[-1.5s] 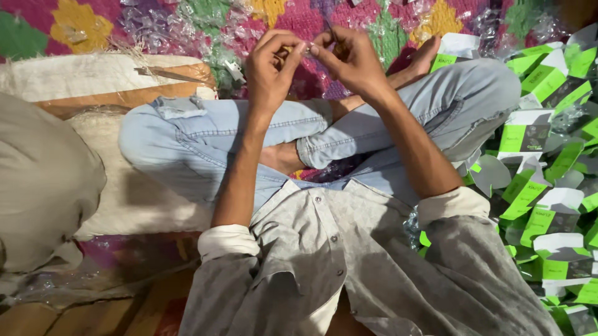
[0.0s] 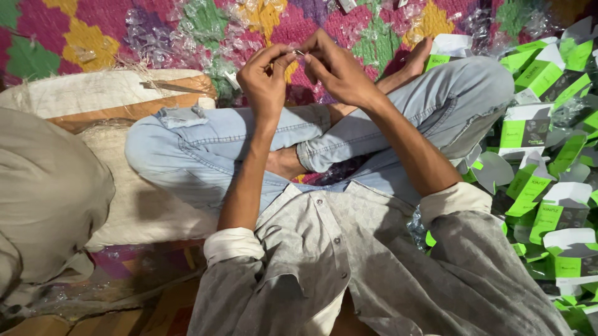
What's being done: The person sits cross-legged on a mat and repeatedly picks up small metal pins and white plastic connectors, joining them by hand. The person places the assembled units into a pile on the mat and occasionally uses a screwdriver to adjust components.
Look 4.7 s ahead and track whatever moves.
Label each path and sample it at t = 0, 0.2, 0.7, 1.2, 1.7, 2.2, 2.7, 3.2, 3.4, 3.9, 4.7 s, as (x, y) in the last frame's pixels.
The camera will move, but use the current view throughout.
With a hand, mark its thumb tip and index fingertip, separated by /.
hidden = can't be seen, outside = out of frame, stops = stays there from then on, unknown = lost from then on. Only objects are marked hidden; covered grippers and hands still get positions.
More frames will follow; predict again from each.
small metal pin with plastic piece: (298, 52) (298, 53) (285, 43) (297, 53) (299, 45) (298, 42) (302, 35) (299, 34) (298, 37) hidden hidden
left hand: (291, 53)/(288, 46) (288, 55)/(286, 51) (283, 47)/(279, 41) (289, 52)/(286, 48) (288, 49)/(292, 41) (290, 45)/(290, 40) (293, 44)/(293, 39) (296, 45)/(293, 40) (296, 47)/(297, 47) (276, 54)/(277, 54) (299, 56)/(293, 46)
right hand: (304, 57)/(303, 51) (305, 60)/(307, 54) (315, 50)/(308, 29) (308, 62)/(305, 43) (305, 52)/(309, 43) (305, 41)/(308, 35) (307, 33)/(311, 28) (305, 37)/(306, 31) (304, 42)/(303, 32) unknown

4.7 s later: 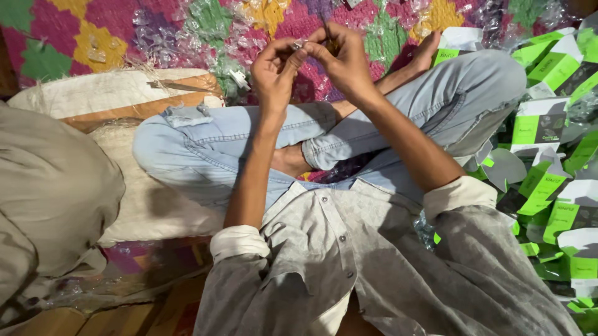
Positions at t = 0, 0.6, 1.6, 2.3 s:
left hand: (303, 52)/(297, 43) (303, 51)/(300, 54) (287, 48)/(285, 43) (286, 70)/(296, 60)
right hand: (304, 43)/(308, 44) (309, 46)/(313, 49) (306, 60)/(302, 36) (322, 21)/(327, 15)

